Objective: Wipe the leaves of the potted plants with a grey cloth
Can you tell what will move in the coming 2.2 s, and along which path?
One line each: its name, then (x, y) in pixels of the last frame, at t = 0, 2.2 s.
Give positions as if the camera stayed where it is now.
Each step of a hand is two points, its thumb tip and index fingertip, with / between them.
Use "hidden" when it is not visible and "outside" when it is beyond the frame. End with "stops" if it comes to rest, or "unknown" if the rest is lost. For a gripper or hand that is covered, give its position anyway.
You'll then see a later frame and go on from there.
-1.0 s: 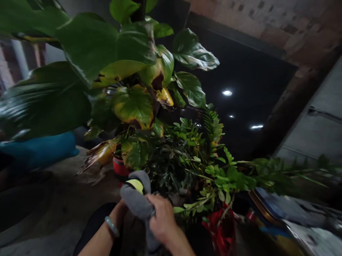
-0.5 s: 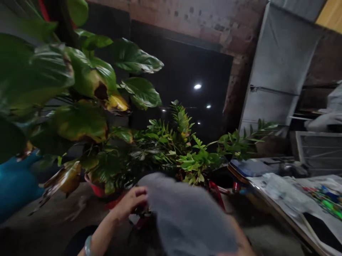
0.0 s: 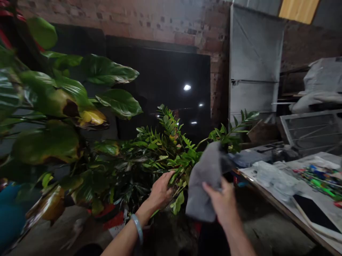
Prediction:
grey cloth: (206, 182) (223, 177)
left hand: (170, 189)/(177, 173) (160, 207)/(166, 201)
right hand: (203, 185)/(206, 177) (222, 174)/(226, 173)

